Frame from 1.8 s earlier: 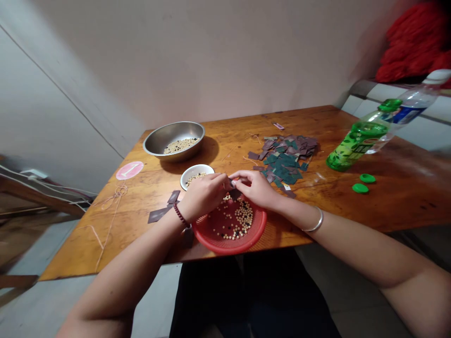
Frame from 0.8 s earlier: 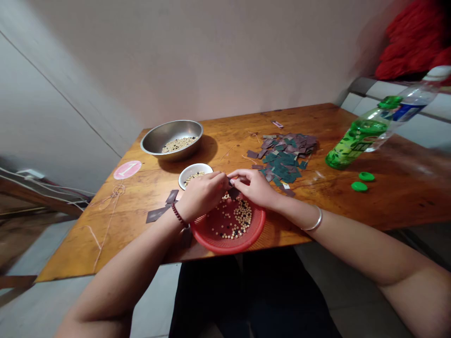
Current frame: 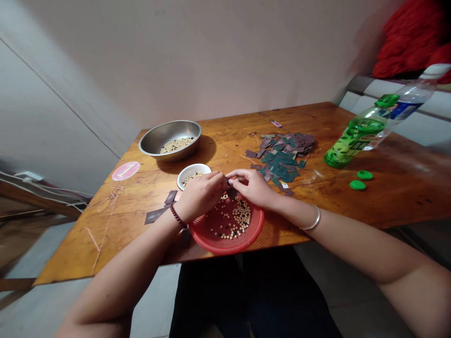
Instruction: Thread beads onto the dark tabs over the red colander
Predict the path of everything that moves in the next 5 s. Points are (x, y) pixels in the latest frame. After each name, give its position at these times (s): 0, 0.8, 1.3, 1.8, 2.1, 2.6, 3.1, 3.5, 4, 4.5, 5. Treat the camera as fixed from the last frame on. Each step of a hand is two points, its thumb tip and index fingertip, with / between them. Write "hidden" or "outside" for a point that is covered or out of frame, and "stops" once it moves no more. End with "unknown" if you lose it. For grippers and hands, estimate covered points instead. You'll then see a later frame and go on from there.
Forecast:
left hand: (223, 186)/(221, 188) (223, 188)/(220, 178) (225, 187)/(221, 181) (225, 188)/(221, 183) (226, 188)/(222, 181) (226, 188)/(223, 181) (227, 187)/(223, 181) (227, 187)/(223, 182) (227, 186)/(223, 182) (227, 186)/(223, 182) (223, 183)/(219, 180)

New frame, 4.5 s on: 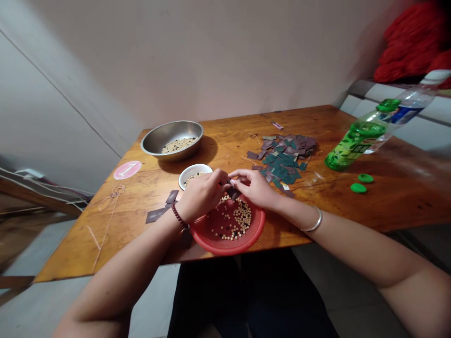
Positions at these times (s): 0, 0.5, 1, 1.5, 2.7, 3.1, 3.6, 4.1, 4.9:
left hand: (229, 185)/(224, 182) (224, 183)/(221, 180) (210, 172)/(207, 168) (203, 183)/(200, 183) (225, 190)/(221, 191) (223, 188)/(219, 188) (225, 184)/(221, 180) (223, 186)/(219, 180) (221, 183)/(217, 179)

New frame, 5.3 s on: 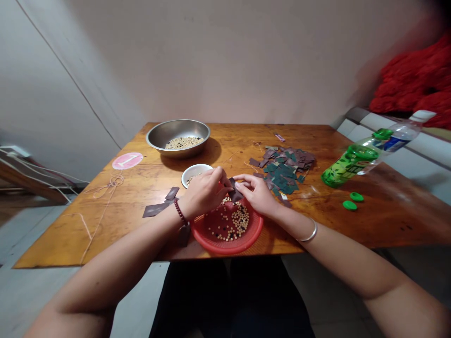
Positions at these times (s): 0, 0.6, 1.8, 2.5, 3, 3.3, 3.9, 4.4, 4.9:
left hand: (227, 188)/(224, 183) (226, 186)/(223, 182) (229, 185)/(224, 183) (229, 183)/(224, 182) (228, 183)/(224, 181) (227, 182)/(223, 180) (230, 183)/(225, 178) (230, 185)/(227, 172) (231, 185)/(227, 172)

